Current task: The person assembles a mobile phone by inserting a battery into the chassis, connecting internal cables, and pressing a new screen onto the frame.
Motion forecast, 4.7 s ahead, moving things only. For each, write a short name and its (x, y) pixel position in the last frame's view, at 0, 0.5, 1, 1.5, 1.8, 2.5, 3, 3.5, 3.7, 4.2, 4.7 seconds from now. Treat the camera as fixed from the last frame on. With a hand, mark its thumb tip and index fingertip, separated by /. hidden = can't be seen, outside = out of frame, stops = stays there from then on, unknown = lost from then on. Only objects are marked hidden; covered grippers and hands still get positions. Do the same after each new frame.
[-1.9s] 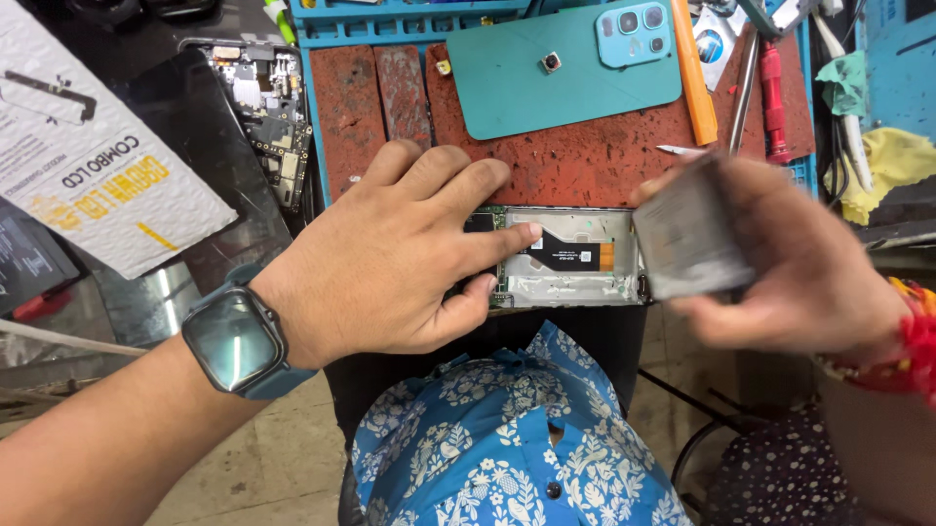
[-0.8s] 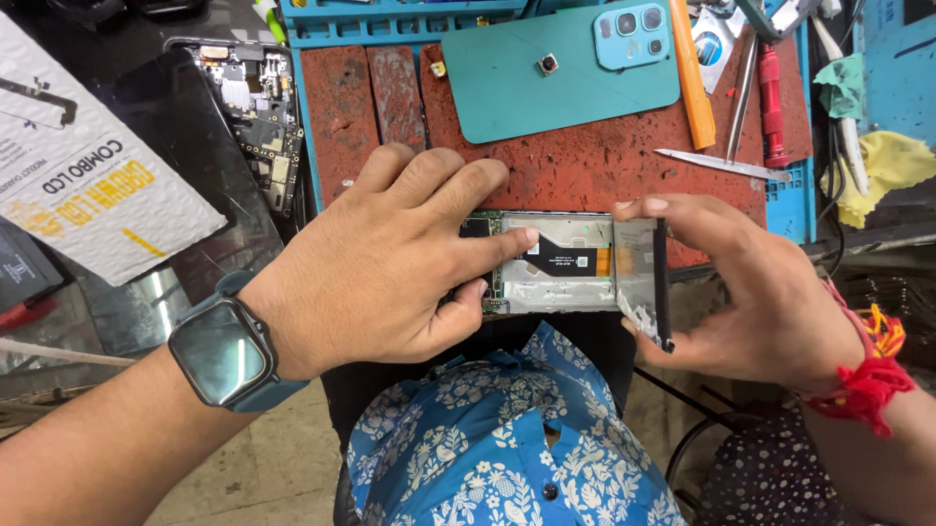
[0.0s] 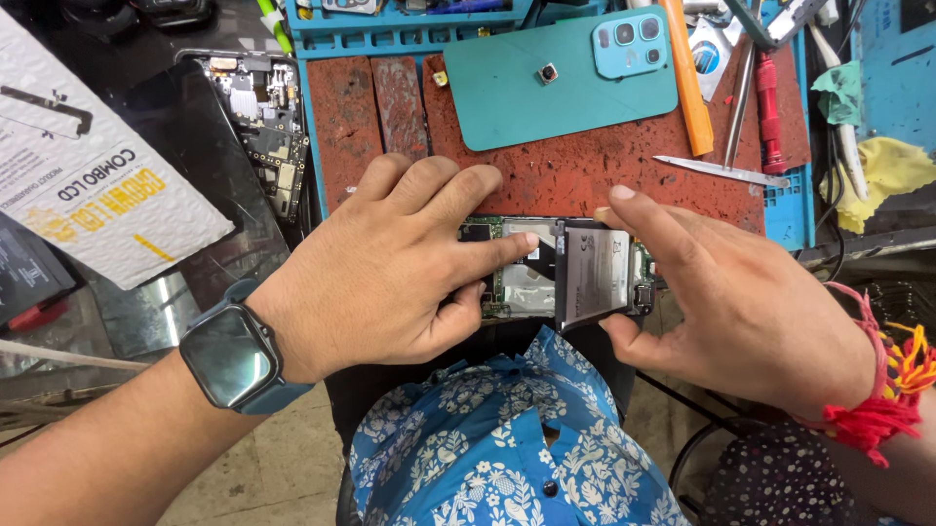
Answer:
silver phone battery: (594, 275) (580, 268) (575, 266) (573, 266) (571, 262) (569, 268) (569, 268) (588, 297) (573, 356) (572, 448) hidden
black phone chassis with screen: (538, 267) (538, 267) (538, 267) (538, 267) (538, 267) (538, 267) (538, 267) (559, 279) (551, 318) (551, 413) (558, 407)
left hand: (471, 294)/(518, 238) (476, 291)/(504, 245) (464, 292)/(485, 247) (458, 286)/(485, 248) (439, 297)/(477, 253) (483, 338)/(511, 299) (505, 331)/(514, 311) (517, 358)/(518, 335) (538, 416)/(500, 338) (562, 447)/(567, 405) (569, 459)/(567, 416)
right hand: (611, 324)/(624, 186) (608, 321)/(591, 223) (607, 327)/(578, 264) (607, 322)/(580, 260) (606, 316)/(581, 257) (614, 303)/(577, 261) (587, 290)/(570, 197) (600, 291)/(588, 265) (605, 354)/(584, 328) (616, 424)/(592, 385) (587, 437)/(586, 387)

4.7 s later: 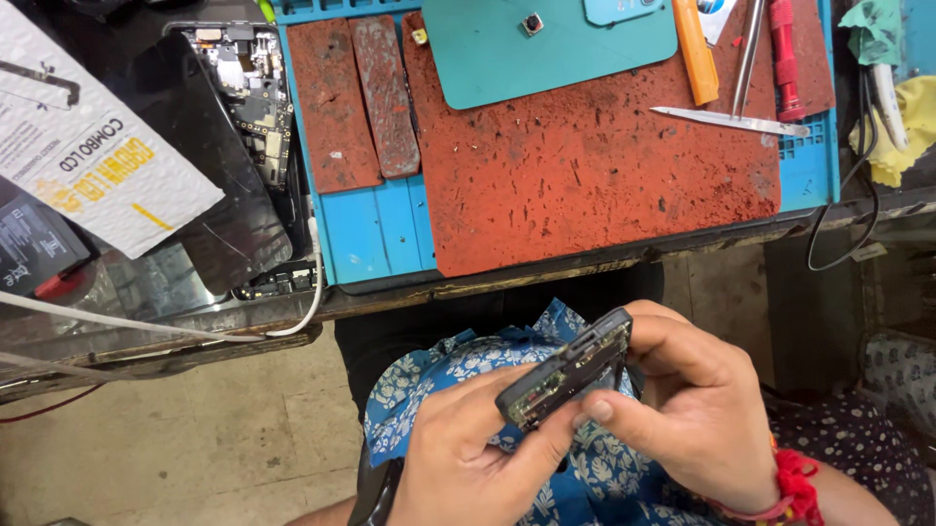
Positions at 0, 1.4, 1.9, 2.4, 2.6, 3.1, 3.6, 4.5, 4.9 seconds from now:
black phone chassis with screen: (566, 371) (593, 412) (625, 459) (626, 454) (599, 411) (581, 360) (564, 404) (548, 382) (550, 382)
left hand: (575, 418)/(573, 377) (594, 440)/(582, 388) (588, 453)/(594, 411) (593, 453)/(594, 407) (595, 440)/(587, 395) (551, 414)/(551, 324) (539, 395)/(541, 340) (566, 361)/(561, 317) (567, 361)/(561, 316)
right hand: (596, 400)/(594, 351) (629, 399)/(608, 364) (636, 417)/(625, 398) (629, 410)/(628, 401) (628, 387)/(611, 371) (622, 372)/(577, 363) (592, 412)/(543, 416) (608, 398)/(601, 403) (609, 400)/(603, 404)

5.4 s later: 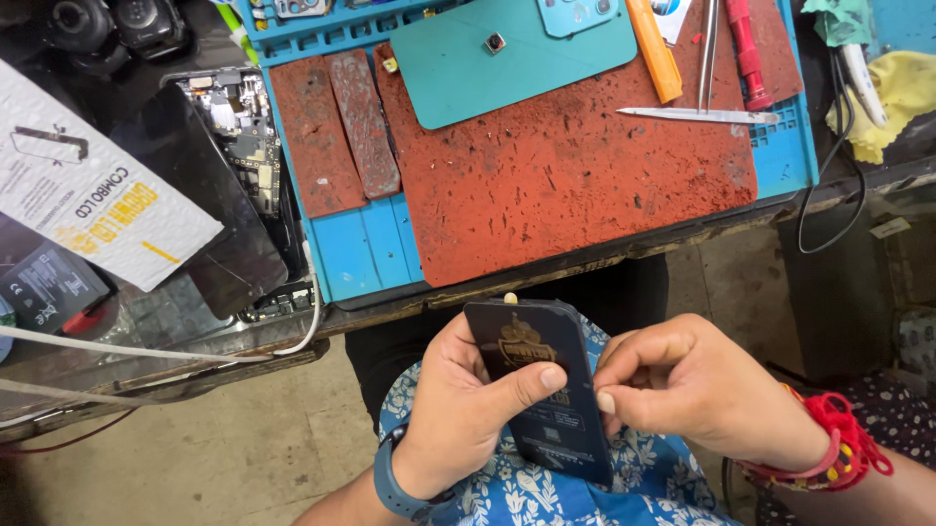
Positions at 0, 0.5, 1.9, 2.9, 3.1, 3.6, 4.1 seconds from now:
black phone chassis with screen: (540, 389) (538, 388) (536, 394) (536, 394) (537, 393) (531, 343) (550, 340)
left hand: (552, 373)/(543, 330) (556, 372)/(545, 329) (554, 379)/(547, 338) (555, 380)/(545, 342) (553, 381)/(544, 342) (539, 321)/(524, 291) (444, 326)/(501, 285)
right hand: (606, 402)/(602, 410) (607, 401)/(599, 407) (606, 406)/(600, 412) (606, 411)/(599, 416) (605, 412)/(598, 416) (593, 386)/(566, 356) (597, 380)/(571, 355)

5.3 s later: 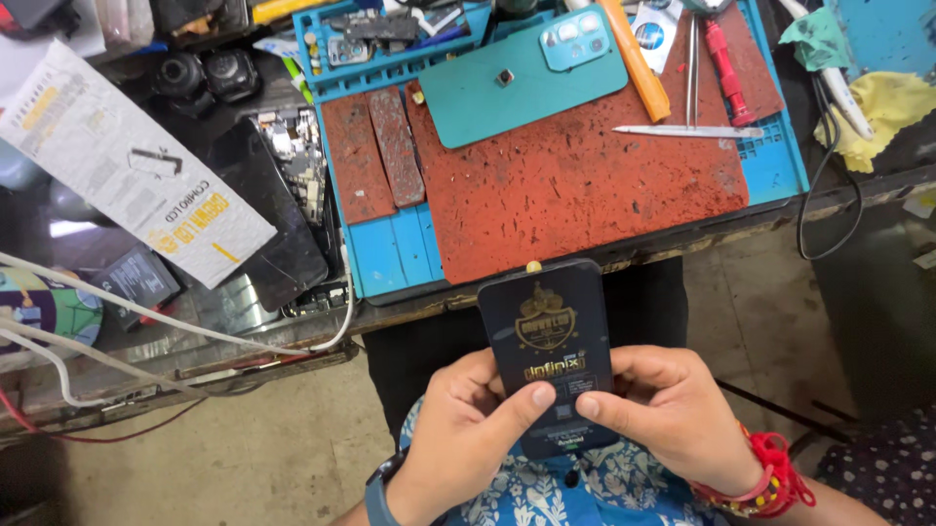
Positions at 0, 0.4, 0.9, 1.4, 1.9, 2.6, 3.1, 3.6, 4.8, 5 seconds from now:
silver phone battery: hidden hidden hidden hidden hidden hidden hidden (524, 250) (546, 223) (546, 223)
black phone chassis with screen: (551, 359) (537, 346) (532, 348) (506, 369) (532, 362) (571, 371) (443, 314) (557, 253) (565, 225) (565, 225)
left hand: (547, 396)/(557, 366) (523, 372)/(542, 351) (537, 346)/(540, 325) (509, 371)/(511, 341) (540, 368)/(545, 341) (573, 390)/(581, 370) (464, 328)/(464, 281) (595, 281)/(595, 211) (586, 282)/(599, 226) (585, 281)/(600, 226)
right hand: (590, 402)/(572, 375) (580, 389)/(558, 362) (578, 393)/(563, 369) (731, 77)/(661, 100) (608, 292)/(577, 245) (618, 358)/(604, 304) (662, 280)/(647, 228) (676, 302)/(630, 268) (668, 264)/(664, 255) (667, 267)/(667, 259)

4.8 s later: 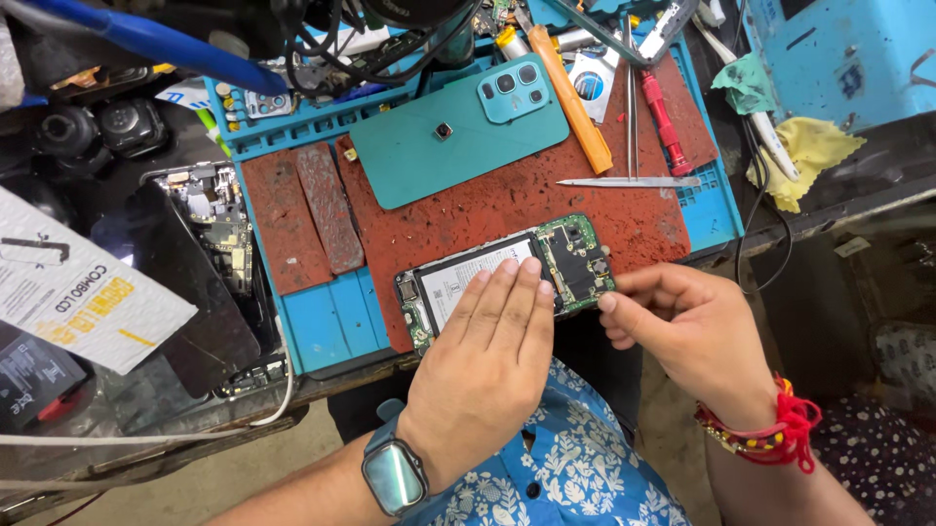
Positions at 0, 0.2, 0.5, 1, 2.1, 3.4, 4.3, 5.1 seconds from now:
small square camera module: (443, 130) (443, 130) (443, 130) (443, 130) hidden (649, 260) hidden hidden
right hand: (613, 304)/(609, 293) (612, 306)/(612, 296) (609, 309)/(610, 304) (640, 301)/(639, 293) (495, 132)/(497, 123) (676, 255)/(643, 236) (604, 237)/(609, 213) (601, 242)/(589, 219)

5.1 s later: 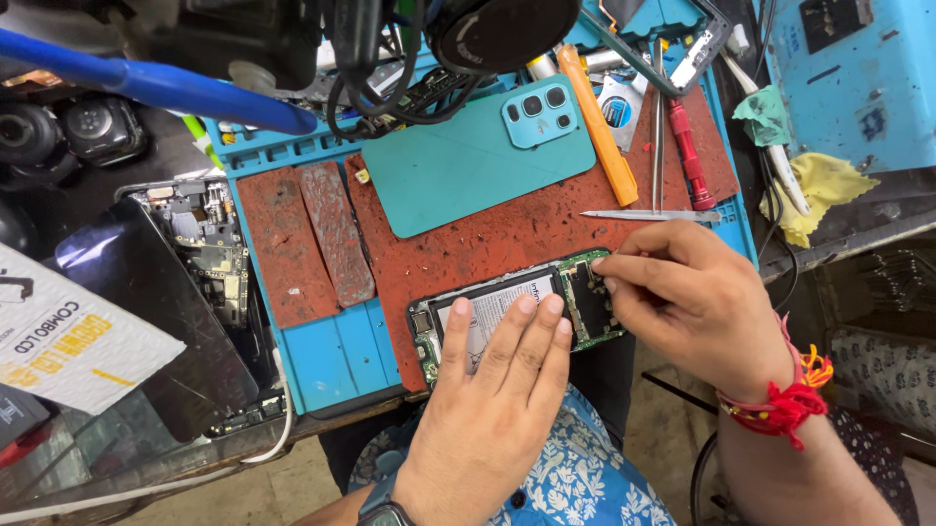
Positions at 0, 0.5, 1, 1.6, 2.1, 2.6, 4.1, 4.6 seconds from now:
right hand: (616, 285)/(606, 262) (626, 280)/(605, 257) (620, 284)/(609, 264) (616, 294)/(616, 275) (645, 261)/(640, 241) (638, 273)/(635, 253) unknown

